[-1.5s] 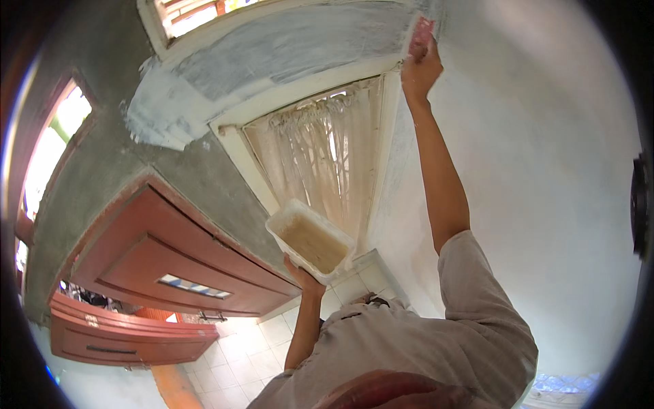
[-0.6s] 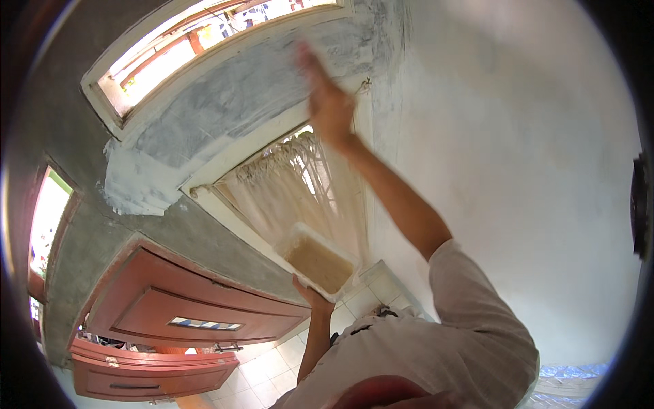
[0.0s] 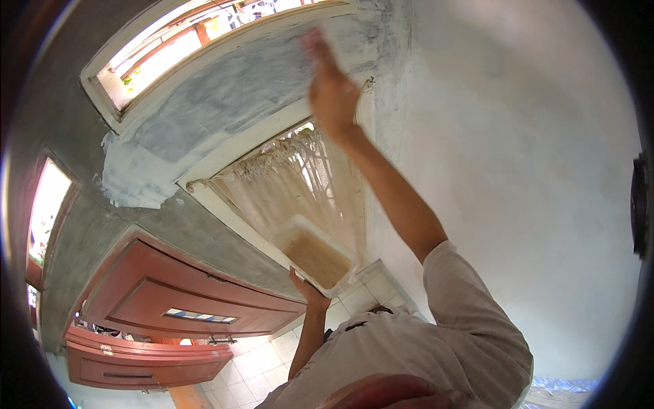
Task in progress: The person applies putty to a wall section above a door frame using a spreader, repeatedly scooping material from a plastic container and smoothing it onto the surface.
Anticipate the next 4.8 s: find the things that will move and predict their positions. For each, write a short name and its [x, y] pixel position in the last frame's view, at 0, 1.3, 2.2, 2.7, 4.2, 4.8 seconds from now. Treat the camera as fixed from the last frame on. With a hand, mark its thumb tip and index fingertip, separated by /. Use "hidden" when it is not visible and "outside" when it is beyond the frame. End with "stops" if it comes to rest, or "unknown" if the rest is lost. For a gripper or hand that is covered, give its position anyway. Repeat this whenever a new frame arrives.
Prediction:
red putty spreader: [313, 44] [365, 59] [394, 61] [380, 54] [400, 63] [344, 42]
left hand: [292, 267]/[309, 250] [289, 275]/[308, 257] [297, 271]/[315, 256] [295, 276]/[311, 260] [288, 279]/[303, 261] [284, 277]/[302, 259]
right hand: [324, 75]/[314, 39] [370, 68]/[374, 47] [391, 64]/[396, 59] [392, 37]/[389, 46] [408, 58]/[402, 56] [367, 21]/[358, 30]

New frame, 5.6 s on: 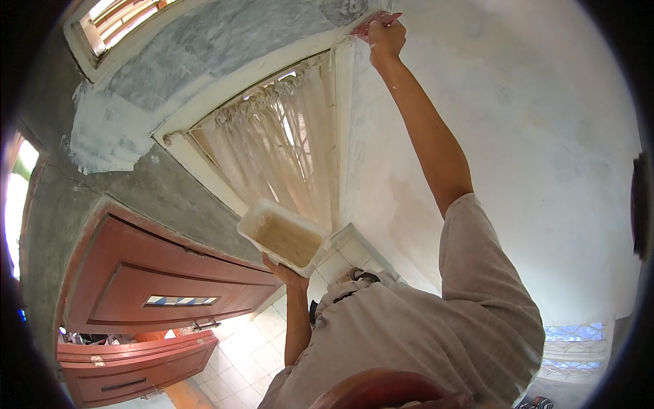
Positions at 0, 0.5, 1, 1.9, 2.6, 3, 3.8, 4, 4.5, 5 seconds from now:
white plastic putty container: [284, 236] [278, 235] [278, 239] [298, 246] [317, 234] [317, 230] [290, 247] [281, 250] [251, 273] [253, 278]
red putty spreader: [371, 25] [348, 6] [319, 15] [312, 242] [336, 226] [339, 221] [314, 214] [305, 216] [194, 238] [124, 126]
left hand: [263, 255]/[278, 235] [258, 252]/[273, 231] [259, 255]/[274, 235] [270, 263]/[284, 236] [281, 248]/[294, 224] [282, 244]/[298, 221] [266, 267]/[275, 242] [261, 272]/[270, 247] [236, 301]/[238, 275] [240, 310]/[242, 282]
right hand: [368, 20]/[363, 19] [362, 4]/outside [321, 4]/[317, 7] [318, 241]/[312, 234] [343, 226]/[345, 223] [342, 221]/[356, 218] [318, 216]/[324, 216] [314, 218]/[318, 219] [199, 228]/[189, 228] [120, 112]/[107, 119]

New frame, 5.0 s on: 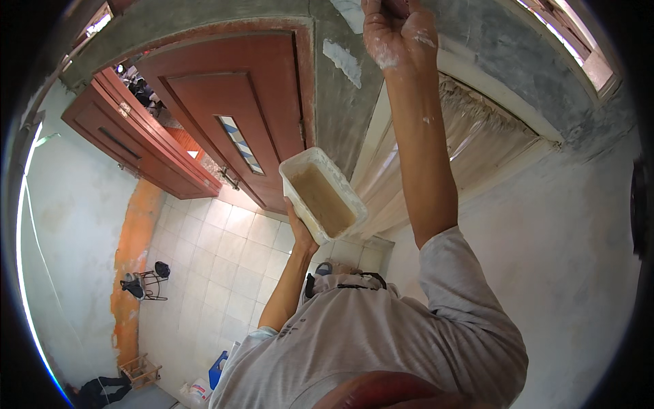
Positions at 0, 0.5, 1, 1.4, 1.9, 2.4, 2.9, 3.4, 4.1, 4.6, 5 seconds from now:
white plastic putty container: [322, 195] [321, 197] [320, 199] [319, 200] [317, 188] [332, 180] [323, 189] [326, 190] [330, 190] [334, 192] [335, 193]
red putty spreader: [393, 6] [354, 16] [339, 107] [358, 68] [370, 110] [340, 72] outside outside outside outside outside
right hand: outside [374, 12]/[362, 4] [352, 90]/[344, 84] [382, 68]/[368, 59] [371, 117]/[376, 105] [337, 88]/[324, 68] [420, 15]/outside [376, 4]/outside [460, 13]/outside outside outside

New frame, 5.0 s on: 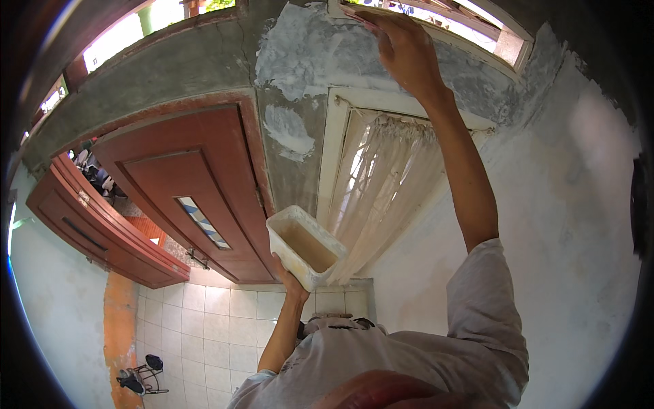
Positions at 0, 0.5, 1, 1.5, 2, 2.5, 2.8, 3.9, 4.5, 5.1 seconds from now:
white plastic putty container: [306, 246] [308, 247] [303, 249] [304, 249] [301, 251] [300, 251] [304, 248] [294, 252] [295, 250] [284, 257]
red putty spreader: [367, 16] [357, 18] [352, 21] [350, 36] [343, 34] [369, 25] [327, 55] [312, 45] [279, 17] [266, 91]
left hand: [274, 255]/[295, 242] [275, 255]/[297, 241] [272, 258]/[293, 244] [273, 257]/[293, 244] [271, 259]/[290, 245] [269, 259]/[288, 245] [273, 256]/[292, 242] [263, 261]/[282, 245] [261, 262]/[280, 246] [253, 268]/[272, 252]
right hand: [381, 30]/[368, 17] [379, 28]/[363, 15] [377, 36]/[353, 19] [357, 55]/[339, 32] [354, 57]/[337, 28] [383, 50]/[365, 22] [352, 66]/[331, 45] [313, 74]/[299, 41] [294, 46]/[267, 25] [282, 110]/[265, 86]

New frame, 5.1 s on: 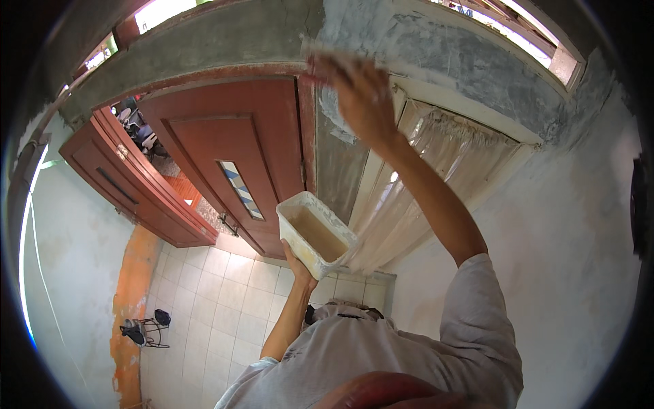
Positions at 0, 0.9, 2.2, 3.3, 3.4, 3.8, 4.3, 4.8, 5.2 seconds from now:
white plastic putty container: [317, 234] hidden [317, 229] [347, 228] [355, 227] [351, 228] [364, 229] [348, 232] [332, 236]
red putty spreader: [327, 67] [343, 88] [337, 33] [525, 116] [548, 134] [387, 50] [558, 140] [342, 43] [440, 55]
right hand: [340, 89]/[327, 62] [358, 95]/[343, 71] [340, 55]/[353, 30] [515, 119]/[521, 109] [540, 132]/[546, 124] [384, 73]/[395, 43] [554, 140]/[552, 137] [348, 68]/[352, 35] [423, 60]/[435, 34]

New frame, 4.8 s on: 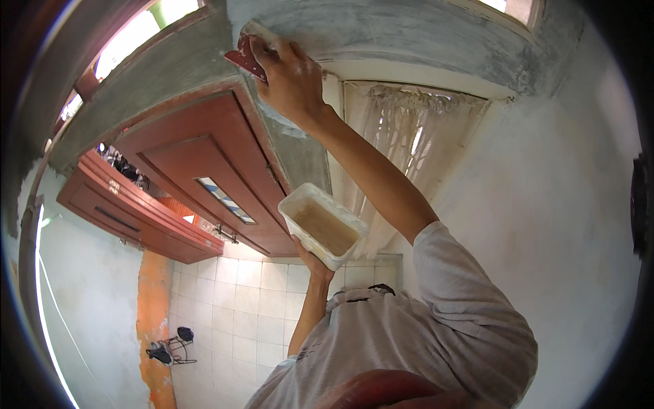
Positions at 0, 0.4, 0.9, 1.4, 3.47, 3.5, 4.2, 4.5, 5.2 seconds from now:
white plastic putty container: [322, 225] [308, 232] [303, 233] [311, 232] [305, 236] [304, 236] [295, 228] [290, 232] [289, 238]
red putty spreader: [251, 51] [349, 29] [317, 56] [343, 80] [392, 60] [403, 59] [300, 33] [230, 77] [280, 132]
left hand: [294, 237]/[312, 220] [280, 245]/[298, 227] [278, 243]/[297, 226] [282, 239]/[302, 225] [277, 244]/[296, 229] [277, 244]/[296, 229] [269, 241]/[287, 226] [265, 244]/[282, 227] [264, 249]/[281, 232]
right hand: [266, 72]/[257, 40] [335, 39]/[334, 9] [320, 62]/[319, 53] [372, 75]/[351, 73] [395, 63]/[392, 59] [401, 65]/[401, 60] [297, 49]/[297, 28] [245, 94]/[227, 72] [290, 150]/[272, 132]

